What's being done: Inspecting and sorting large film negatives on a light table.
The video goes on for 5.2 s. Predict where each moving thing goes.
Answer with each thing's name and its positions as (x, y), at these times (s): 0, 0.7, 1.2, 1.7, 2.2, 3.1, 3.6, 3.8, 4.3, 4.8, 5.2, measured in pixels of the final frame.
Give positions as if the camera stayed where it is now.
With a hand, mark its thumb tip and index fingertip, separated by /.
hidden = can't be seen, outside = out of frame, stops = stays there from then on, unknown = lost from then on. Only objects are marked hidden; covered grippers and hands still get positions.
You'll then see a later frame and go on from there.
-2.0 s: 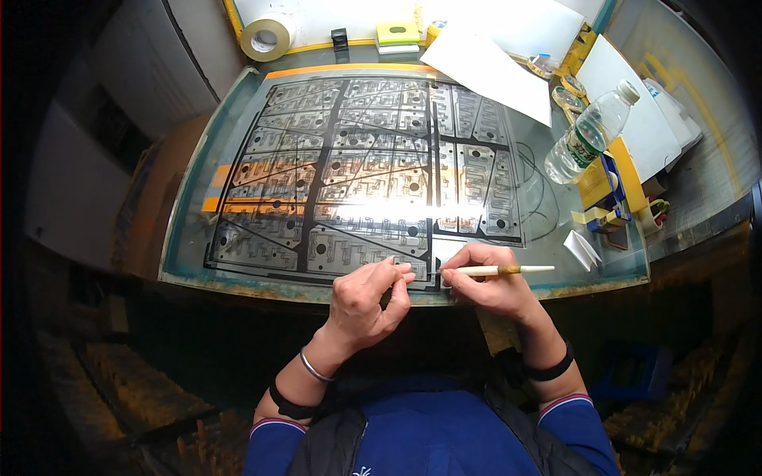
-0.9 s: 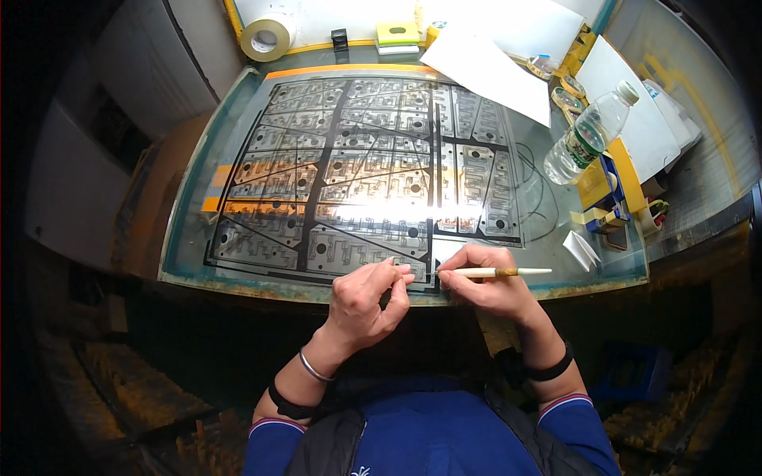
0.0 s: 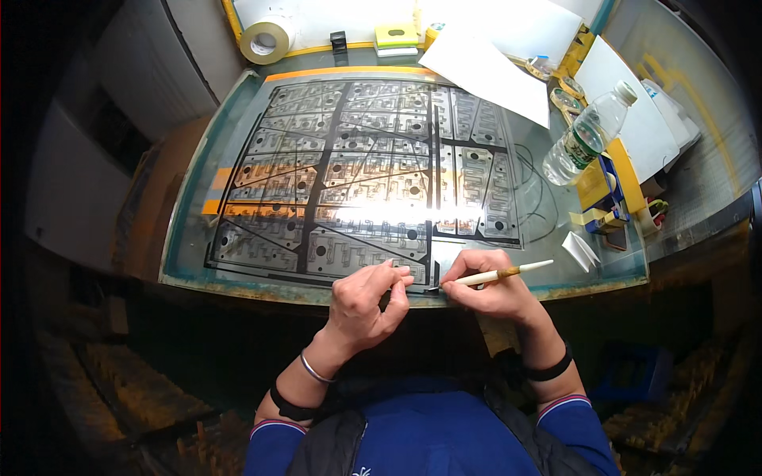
white-handled craft knife: (494, 275) (492, 271) (499, 269) (495, 274) (490, 299) (463, 407) (433, 405) (432, 405) (470, 400) (483, 391) (455, 376)
right hand: (448, 284)/(449, 283) (447, 278)/(449, 280) (450, 282)/(454, 283) (449, 294)/(453, 294) (451, 267)/(444, 250) (418, 376)/(414, 358) (410, 359)/(400, 351) (414, 360)/(401, 352) (433, 355)/(421, 343) (451, 351)/(446, 335) (411, 342)/(420, 337)

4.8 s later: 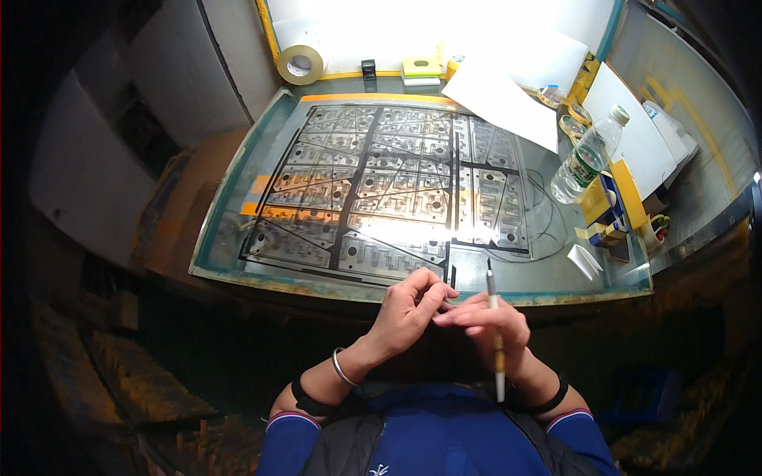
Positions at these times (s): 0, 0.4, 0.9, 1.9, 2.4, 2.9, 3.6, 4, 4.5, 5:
white-handled craft knife: (497, 333) (472, 330) (561, 324) (559, 264) (562, 258) stops
left hand: (442, 284)/(446, 295) (450, 298)/(439, 298) (436, 283)/(441, 291) (414, 264)/(420, 275) (438, 287)/(444, 293) (441, 303)/(452, 305) (437, 329)/(426, 349) (422, 300)/(441, 320) (429, 288)/(448, 293) (436, 276)/(460, 282)
right hand: (467, 333)/(463, 319) (431, 331)/(440, 323) (524, 315)/(534, 310) (558, 258)/(553, 232) (491, 286)/(491, 266) (457, 306)/(454, 301) (458, 290)/(458, 285) (465, 285)/(467, 282) (469, 279)/(470, 271) (466, 283)/(468, 274)

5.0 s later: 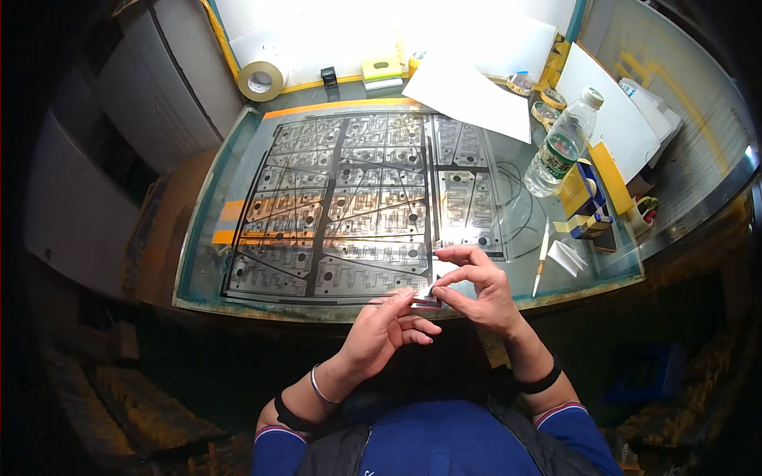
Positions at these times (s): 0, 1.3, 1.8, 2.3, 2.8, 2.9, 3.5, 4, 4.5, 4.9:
left hand: (405, 292)/(432, 295) (405, 293)/(428, 295) (404, 292)/(429, 297) (402, 292)/(429, 296) (402, 291)/(428, 293) (403, 292)/(427, 292) (399, 291)/(412, 287) stops
right hand: (438, 295)/(439, 286) (441, 298)/(434, 285) (443, 308)/(435, 287) (443, 308)/(434, 290) (443, 307)/(437, 290) (445, 305)/(438, 290) (619, 208)/(620, 204) (594, 207)/(598, 212) (604, 219)/(606, 214) (580, 244)/(589, 235)

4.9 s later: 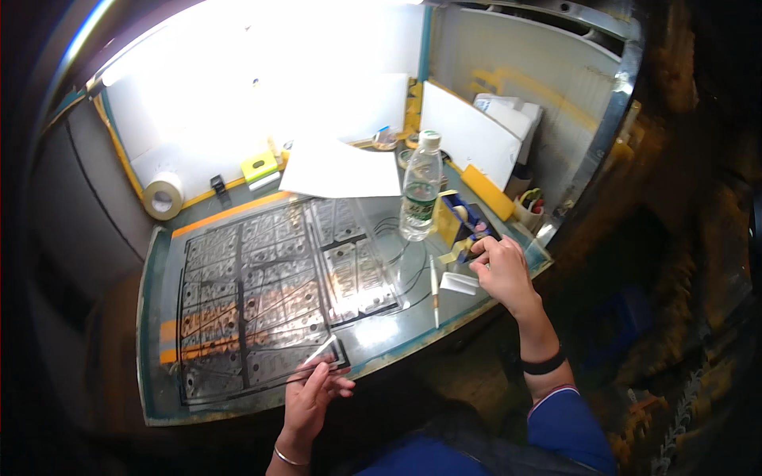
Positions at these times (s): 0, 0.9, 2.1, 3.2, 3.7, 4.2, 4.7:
large film negative with black border: (246, 300) (245, 301) (244, 301) (243, 306) (206, 311) (221, 292) (236, 311)
right hand: (473, 266)/(477, 255) (358, 355)/(356, 350) (353, 344)/(350, 355) (347, 354)/(362, 381) (362, 327)/(369, 336) (380, 306)/(368, 315) (377, 316)/(376, 337)

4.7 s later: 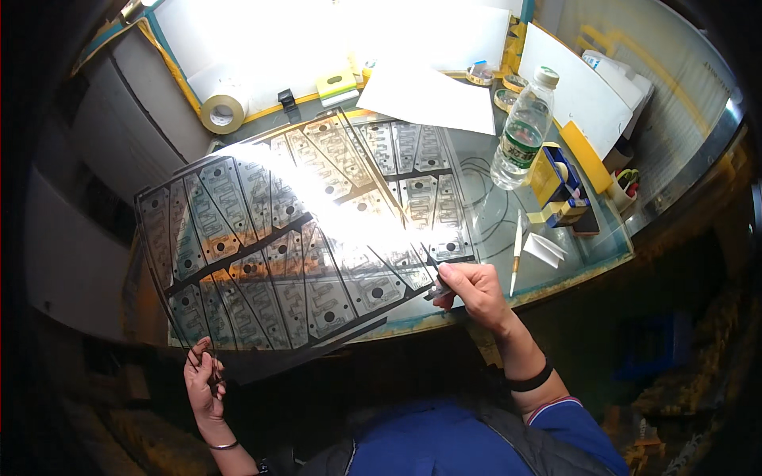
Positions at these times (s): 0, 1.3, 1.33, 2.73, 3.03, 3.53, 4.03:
large film negative with black border: (280, 238) (300, 240) (303, 236) (271, 232) (218, 225) (127, 284) (127, 298)
large film negative with clear border: (351, 194) (331, 214) (334, 215) (327, 240) (313, 220) (341, 232) (341, 206)
left hand: (204, 351)/(206, 339) (206, 365)/(210, 354) (208, 363)/(212, 351) (214, 383)/(216, 365) (186, 391)/(181, 372) (163, 410)/(154, 399) (166, 406)/(159, 396)
right hand: (444, 267)/(436, 291) (456, 255)/(442, 275) (458, 254)/(445, 273) (446, 271)/(446, 242) (429, 260)/(433, 238) (397, 397)/(381, 370) (439, 267)/(428, 258)

